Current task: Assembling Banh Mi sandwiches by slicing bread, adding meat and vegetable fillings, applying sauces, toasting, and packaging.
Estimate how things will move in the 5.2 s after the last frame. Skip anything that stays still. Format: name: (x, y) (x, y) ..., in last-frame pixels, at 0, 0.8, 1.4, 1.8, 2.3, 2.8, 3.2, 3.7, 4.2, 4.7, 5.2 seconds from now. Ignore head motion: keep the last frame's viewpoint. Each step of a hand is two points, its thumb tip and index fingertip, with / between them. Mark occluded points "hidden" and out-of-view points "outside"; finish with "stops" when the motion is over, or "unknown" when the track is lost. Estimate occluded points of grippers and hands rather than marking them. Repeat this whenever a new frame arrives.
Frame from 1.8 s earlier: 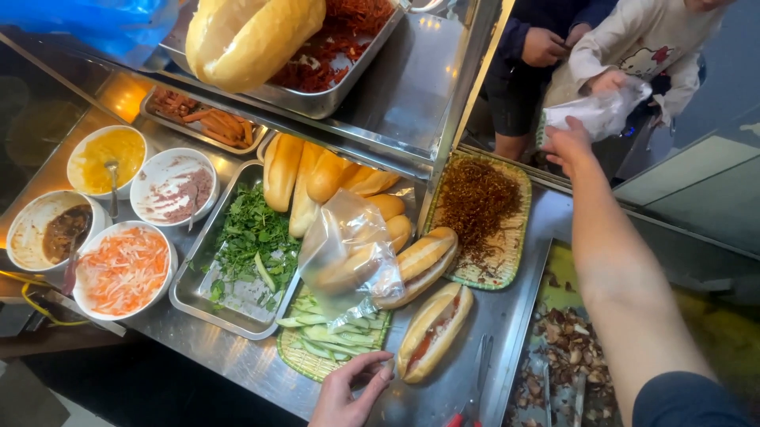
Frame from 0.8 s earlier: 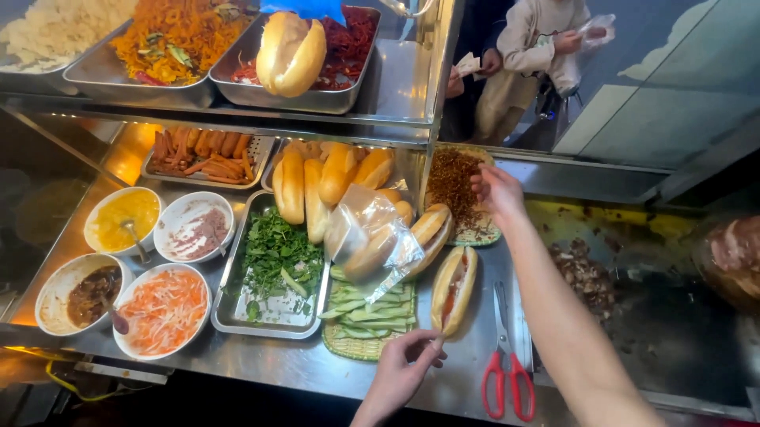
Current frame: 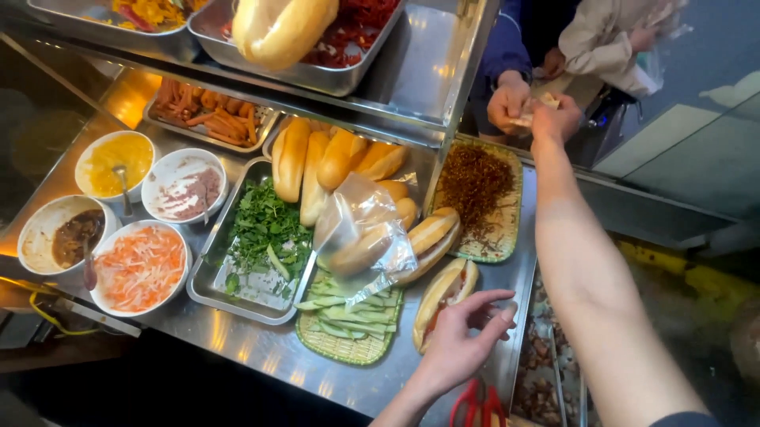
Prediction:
yellowish banknote: (537, 108) (447, 291) (75, 364) hidden hidden hidden hidden hidden hidden hidden hidden
metal cash drawer: hidden (140, 306) (99, 344) (105, 342) (100, 347) stops
blue banknote: hidden hidden hidden hidden (80, 352) (553, 201) (581, 116) (523, 95) hidden hidden hidden
split baguette with chili sauce: (444, 299) (444, 299) (444, 299) (444, 299) (444, 299) (444, 299) (468, 290) (467, 282) (476, 299) (458, 347) (290, 320)
metal tongs: (568, 380) (568, 380) (568, 380) (568, 380) (568, 380) (568, 380) (568, 380) (568, 380) (568, 380) (579, 375) (452, 346)
left hand: (512, 310)/(516, 296) (106, 321)/(134, 314) (43, 406)/(88, 382) (53, 412)/(95, 390) (81, 402)/(103, 397) (265, 339)/(274, 314) (483, 328)/(469, 290) (472, 323)/(462, 283) (472, 362)/(454, 290) (447, 418)/(444, 331) (263, 388)/(256, 325)
right hand: (534, 100)/(546, 92) (445, 295)/(443, 262) (96, 347)/(76, 318) (147, 356)/(170, 340) (93, 347)/(105, 334) (567, 213)/(613, 189) (585, 123)/(583, 114) (557, 107)/(555, 97) (477, 319)/(541, 290) (557, 402)/(600, 401) (456, 401)/(466, 356)

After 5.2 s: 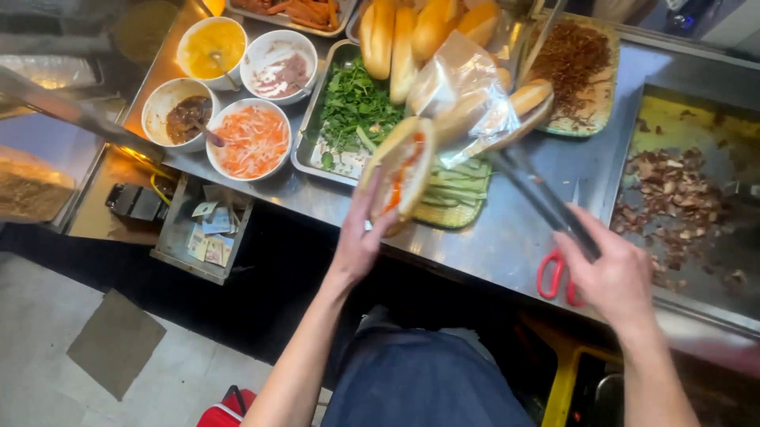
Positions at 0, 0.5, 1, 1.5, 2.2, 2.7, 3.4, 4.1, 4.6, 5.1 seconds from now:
split baguette with chili sauce: (399, 173) (281, 173) (277, 147) (288, 139) (301, 145) (334, 156) (323, 155) (280, 156) (327, 157) (357, 145)
metal tongs: (549, 204) (397, 164) (391, 156) (372, 167) (458, 194) (488, 191) (417, 185) (394, 156) (490, 209) (481, 213)
cucumber slice: (366, 140) (366, 140) (364, 143) (333, 137) (355, 145) (383, 155) (363, 150) (344, 145) (399, 156) (422, 143)
left hand: (393, 212)/(379, 165) (317, 208)/(284, 163) (318, 180)/(279, 135) (332, 180)/(293, 130) (339, 186)/(301, 135) (365, 199)/(337, 144) (365, 198)/(322, 146) (325, 198)/(280, 146) (359, 204)/(331, 146) (389, 191)/(355, 135)
right hand: (560, 239)/(568, 204) (401, 183)/(403, 162) (389, 177)/(392, 157) (361, 184)/(374, 164) (451, 215)/(464, 185) (478, 212)/(498, 187) (401, 204)/(421, 184) (387, 179)/(396, 153) (479, 223)/(497, 213) (470, 228)/(488, 213)

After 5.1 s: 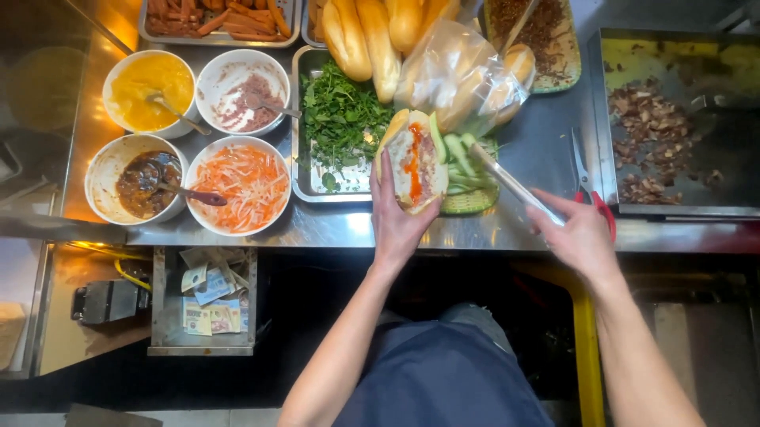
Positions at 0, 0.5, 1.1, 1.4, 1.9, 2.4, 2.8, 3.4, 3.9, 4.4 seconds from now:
split baguette with chili sauce: (412, 161) (424, 148) (515, 160) (611, 163) (651, 138) (669, 133) (681, 121) (685, 124) (636, 130) (670, 118)
metal tongs: (520, 190) (493, 216) (628, 188) (708, 162) (686, 171) outside (747, 177) (730, 162) (702, 154) (713, 192)
cucumber slice: (437, 138) (446, 121) (526, 142) (627, 148) (663, 121) (684, 122) hidden hidden hidden hidden
cucumber slice: (470, 145) (422, 173) (503, 182) (598, 182) (643, 156) (657, 148) (667, 142) (671, 142) (625, 148) hidden
portion of chopped roast meat: hidden hidden hidden hidden (674, 139) (730, 108) (712, 100) (695, 107) (637, 119) (673, 108)
left hand: (439, 198)/(381, 149) (458, 191)/(392, 147) (532, 209)/(482, 138) (624, 212)/(573, 138) (677, 174)/(609, 117) (693, 174)/(640, 108) (697, 171)/(647, 100) (700, 176)/(651, 100) (656, 174)/(600, 109) (688, 165)/(632, 104)
right hand: (530, 209)/(534, 189) (505, 248)/(513, 214) (629, 222)/(647, 199) (702, 177)/(719, 174) (689, 190)/(693, 176) (756, 197)/outside (746, 211)/(751, 192) (730, 197)/(738, 176) (699, 179)/(700, 164) (727, 221)/(729, 198)

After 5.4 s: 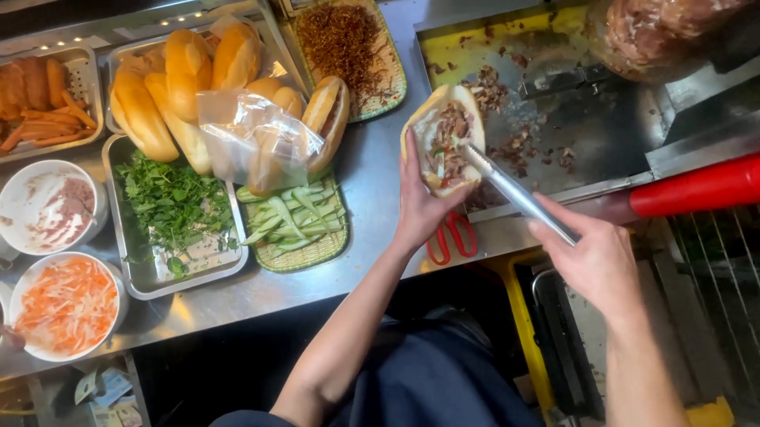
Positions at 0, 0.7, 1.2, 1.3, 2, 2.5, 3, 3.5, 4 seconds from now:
split baguette with chili sauce: (444, 140) (417, 170) (417, 165) (421, 160) (445, 137) (443, 160) (425, 163) (179, 291) outside
metal tongs: (522, 196) (481, 179) (535, 162) (547, 159) (514, 212) (564, 172) (541, 182) (249, 215) outside
portion of chopped roast meat: (451, 127) (425, 165) (423, 154) (424, 151) (446, 125) (444, 151) (426, 152) (189, 263) outside
left hand: (470, 186)/(406, 128) (445, 226)/(378, 157) (404, 184)/(380, 155) (408, 192)/(384, 152) (433, 183)/(408, 141) (431, 197)/(407, 155) (423, 212)/(394, 167) (187, 340)/(130, 307) outside
right hand: (533, 229)/(541, 195) (490, 216)/(504, 181) (543, 178)/(544, 160) (556, 175)/(557, 157) (535, 249)/(537, 208) (573, 192)/(576, 172) (568, 211)/(562, 170) (300, 248)/(275, 187) outside

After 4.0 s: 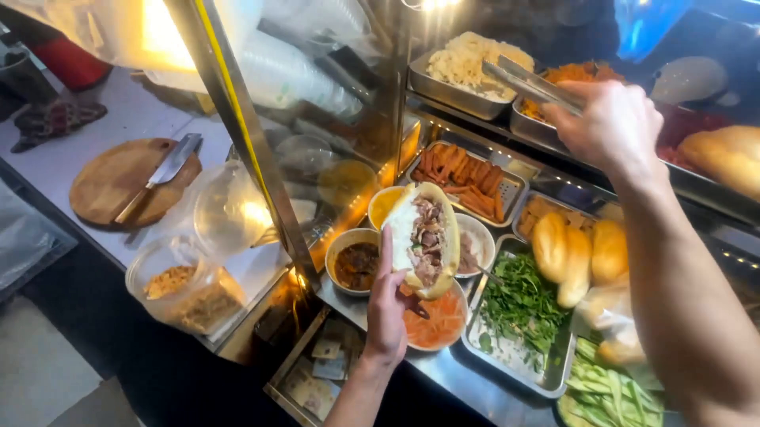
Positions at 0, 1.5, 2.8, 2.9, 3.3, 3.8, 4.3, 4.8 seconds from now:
split baguette with chili sauce: (422, 240) (421, 205) (372, 316) (367, 321) (369, 316) (390, 296) (404, 294) (411, 297)
metal tongs: (540, 90) (481, 237) (478, 352) (480, 352) (458, 350) (468, 332) (437, 333) (447, 336)
portion of chopped roast meat: (427, 232) (424, 193) (377, 311) (372, 316) (374, 312) (394, 292) hidden hidden
portion of pale shredded topping: (489, 71) (420, 209) (378, 323) (373, 327) (374, 325) (391, 303) (405, 308) hidden
portion of pickled carrot and daikon: hidden hidden (431, 321) (431, 321) (431, 321) (448, 269) (405, 275) (412, 293)
left hand: (395, 271)/(383, 227) (401, 226)/(395, 198) (366, 358)/(335, 315) (361, 364)/(331, 320) (355, 354)/(338, 310) (375, 326)/(362, 291) (390, 328)/(376, 290) (398, 332)/(383, 293)
right hand: (546, 104)/(561, 84) (517, 288)/(515, 245) (492, 364)/(483, 336) (495, 362)/(483, 342) (485, 369)/(485, 341) (502, 365)/(512, 333) (468, 358)/(476, 328) (478, 377)/(488, 341)

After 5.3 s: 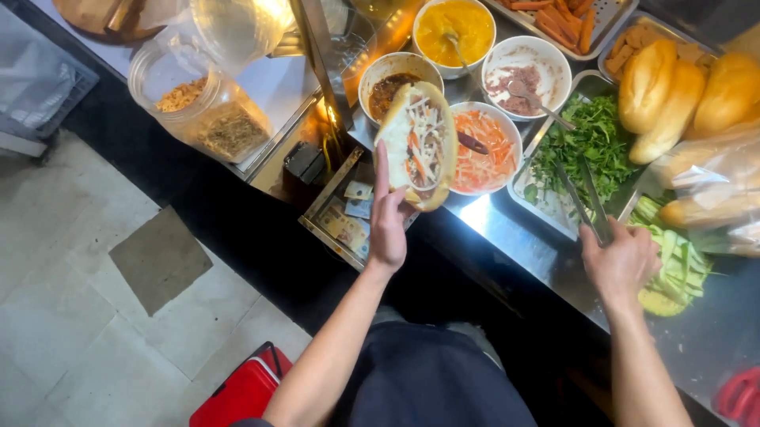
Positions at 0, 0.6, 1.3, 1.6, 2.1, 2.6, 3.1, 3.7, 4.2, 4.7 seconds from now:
split baguette with chili sauce: (416, 146) (348, 158) (364, 122) (379, 106) (370, 122) (352, 127) (438, 167) outside outside outside
metal tongs: (587, 202) (597, 215) (597, 215) (597, 215) (597, 215) (597, 215) (597, 215) (597, 215) hidden hidden
portion of pickled carrot and daikon: (422, 142) (358, 155) (376, 120) (379, 120) (385, 119) (367, 125) (444, 163) hidden hidden hidden
sauce ladle with brown handle: (458, 136) (432, 94) (466, 78) (477, 126) (482, 79) (447, 98) hidden hidden hidden hidden
left hand: (398, 188)/(378, 143) (336, 196)/(314, 154) (328, 142)/(336, 114) (330, 126)/(345, 99) (306, 158)/(333, 114) (291, 150)/(322, 117) (378, 192)/(403, 152) outside outside outside
right hand: (583, 226)/(611, 220) (455, 112)/(452, 99) (532, 84)/(523, 81) (545, 134)/(541, 130) (567, 135)/(565, 115) (502, 140)/(504, 125) (486, 187)/(488, 163) outside outside outside

